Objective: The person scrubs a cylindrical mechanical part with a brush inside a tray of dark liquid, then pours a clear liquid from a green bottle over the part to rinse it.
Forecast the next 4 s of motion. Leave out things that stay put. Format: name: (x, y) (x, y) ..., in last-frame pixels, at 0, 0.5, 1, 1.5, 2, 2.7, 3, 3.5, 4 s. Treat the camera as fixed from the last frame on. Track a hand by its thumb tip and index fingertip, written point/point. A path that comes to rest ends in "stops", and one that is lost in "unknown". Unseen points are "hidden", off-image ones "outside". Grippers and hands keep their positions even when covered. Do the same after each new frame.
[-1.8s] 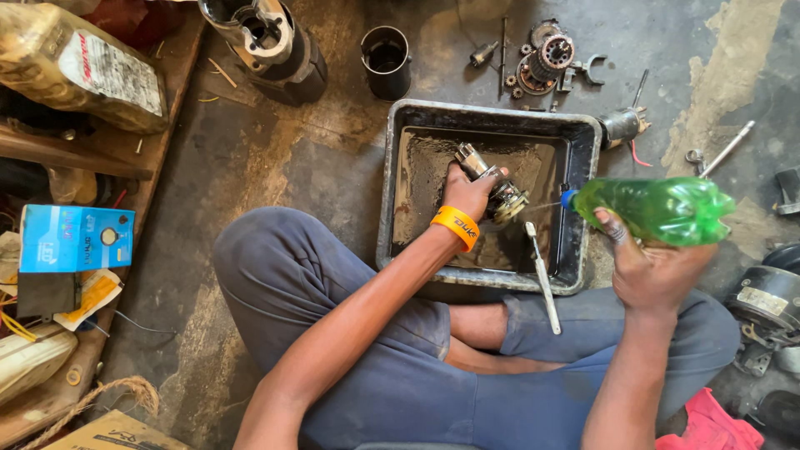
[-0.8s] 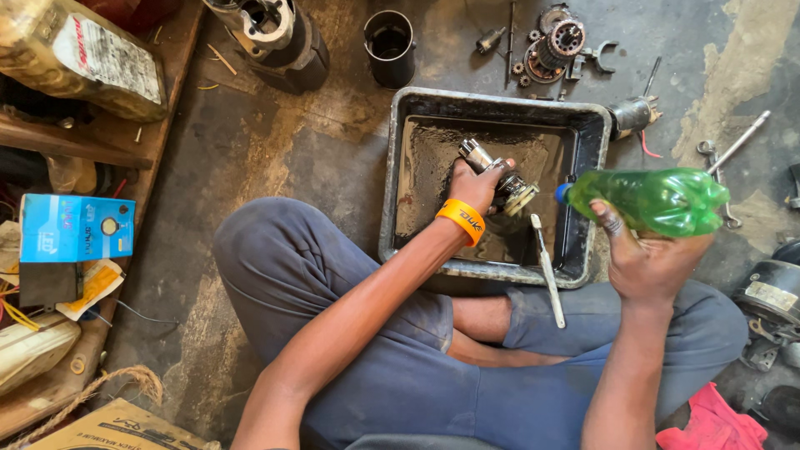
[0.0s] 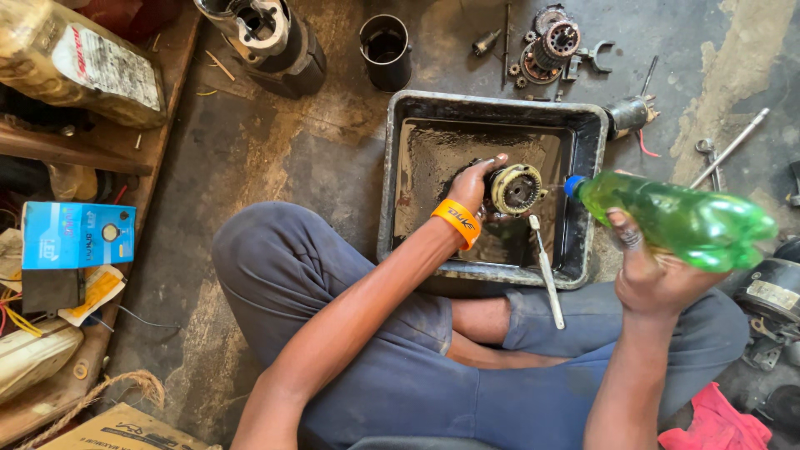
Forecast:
green plastic bottle with blue cap: (671, 217) (663, 218) (647, 218) (662, 212) (643, 217) (633, 218) (640, 217) (653, 198) (765, 251)
cylindrical metal starter drive gear assembly: (510, 189) (514, 186) (517, 192) (519, 192) (519, 191) (513, 185) (490, 165) (541, 152) (539, 178)
left hand: (500, 155)/(504, 167) (499, 155)/(509, 160) (507, 162)/(517, 168) (509, 159)/(516, 170) (508, 159)/(520, 171) (507, 156)/(513, 171) (492, 146)/(479, 156) (538, 186)/(553, 133) (555, 204)/(537, 143)
right hand: (622, 211)/(662, 195) (612, 209)/(645, 197) (596, 209)/(632, 189) (616, 206)/(707, 190) (599, 211)/(664, 189) (592, 219)/(614, 197) (595, 217)/(614, 205) (674, 195)/(660, 179) (696, 244)/(740, 236)

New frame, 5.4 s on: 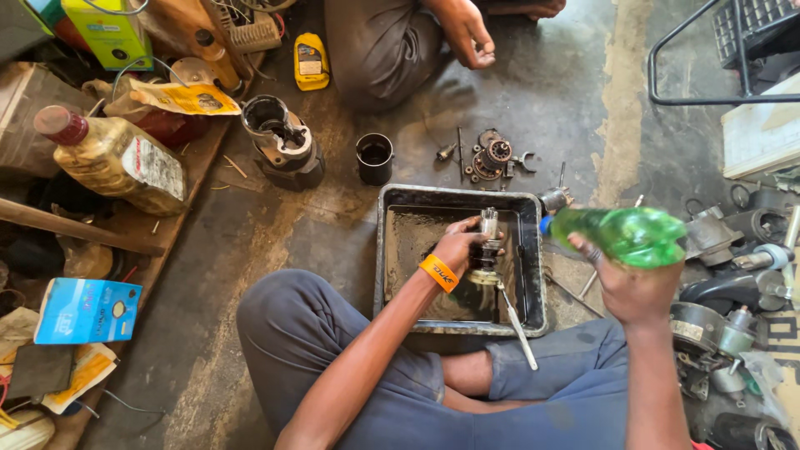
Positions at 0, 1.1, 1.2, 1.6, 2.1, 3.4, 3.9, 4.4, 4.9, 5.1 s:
green plastic bottle with blue cap: (616, 234) (619, 237) (618, 239) (623, 241) (630, 241) (625, 247) (639, 241) (644, 239) (642, 238) (633, 237)
cylindrical metal starter drive gear assembly: (486, 246) (488, 244) (489, 245) (496, 244) (499, 246) (501, 260) (506, 255) (503, 245) stops
left hand: (486, 233)/(492, 220) (488, 218)/(492, 225) (490, 222)/(491, 224) (497, 226)/(499, 224) (511, 237)/(501, 229) (508, 240)/(513, 237) (508, 257)/(515, 219) (509, 271)/(504, 224) (499, 259)/(519, 222) (501, 259)/(520, 223)
right hand: (571, 239)/(589, 227) (571, 243)/(594, 236) (572, 242)/(592, 234) (576, 245)/(598, 238) (581, 247)/(602, 238) (578, 253)/(598, 242) (594, 247)/(616, 236) (596, 244)/(622, 230) (593, 242)/(617, 234) (586, 244)/(610, 239)

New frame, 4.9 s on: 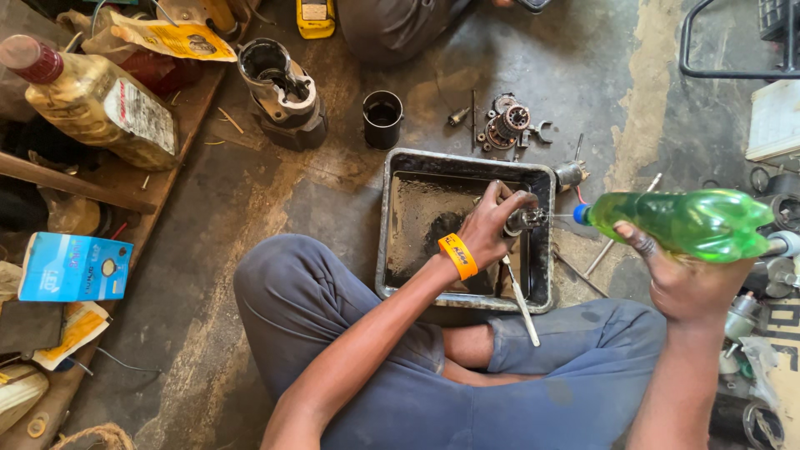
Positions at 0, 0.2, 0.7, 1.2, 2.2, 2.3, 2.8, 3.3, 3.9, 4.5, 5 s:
green plastic bottle with blue cap: (675, 222) (663, 222) (654, 220) (652, 221) (646, 225) (644, 235) (632, 243) (642, 244) (625, 249) (613, 246) (588, 244)
cylindrical metal starter drive gear assembly: (518, 221) (516, 223) (517, 223) (518, 226) (507, 242) (506, 242) (495, 233) (502, 220) (495, 216) (496, 211) (504, 209)
left hand: (507, 235)/(534, 198) (510, 236)/(536, 199) (505, 240)/(532, 197) (521, 242)/(537, 202) (508, 222)/(515, 228) (505, 219)/(512, 230) (499, 215)/(500, 218) (499, 227)/(489, 186) (506, 228)/(487, 193) (505, 225)/(487, 187) (509, 227)/(502, 186)
right hand: (620, 224)/(647, 217) (610, 226)/(637, 221) (605, 227)/(629, 221) (602, 227)/(625, 221) (603, 234)/(627, 228) (600, 240)/(621, 230) (589, 248)/(615, 240) (597, 248)/(621, 239) (579, 250)/(603, 242) (588, 251)/(601, 243) (564, 247)/(574, 234)

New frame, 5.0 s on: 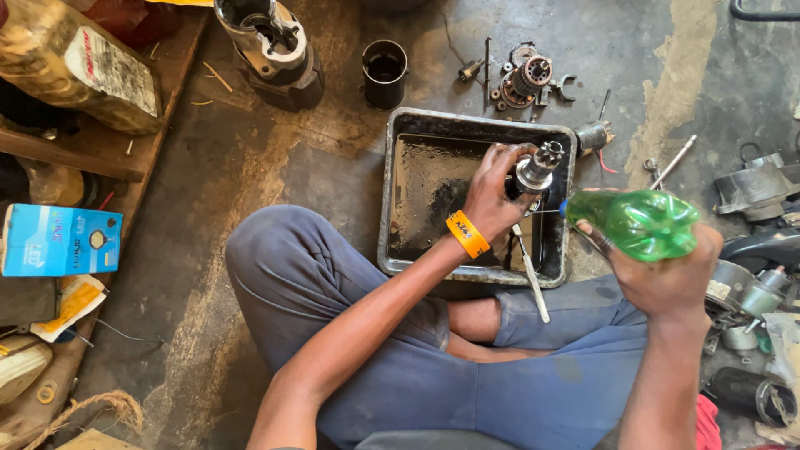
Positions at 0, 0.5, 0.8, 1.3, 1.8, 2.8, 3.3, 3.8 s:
green plastic bottle with blue cap: (631, 221) (635, 215) (617, 220) (625, 220) (609, 222) stops
cylindrical metal starter drive gear assembly: (532, 175) (531, 176) (514, 185) (505, 191) (502, 186) (492, 191) (490, 191) (487, 198)
left hand: (537, 195)/(532, 148) (534, 198)/(530, 150) (530, 199)/(524, 156) (538, 202)/(519, 186) (535, 194)/(512, 171) (508, 188)/(499, 187) (510, 185)/(499, 186) (496, 185)/(496, 183)
right hand: (602, 223)/(616, 209) (599, 221)/(617, 213) (627, 221)/(623, 200) (619, 226)/(629, 211) (559, 220)/(574, 209) (568, 226)/(583, 220) (573, 224)/(592, 212) (566, 222)/(582, 217)

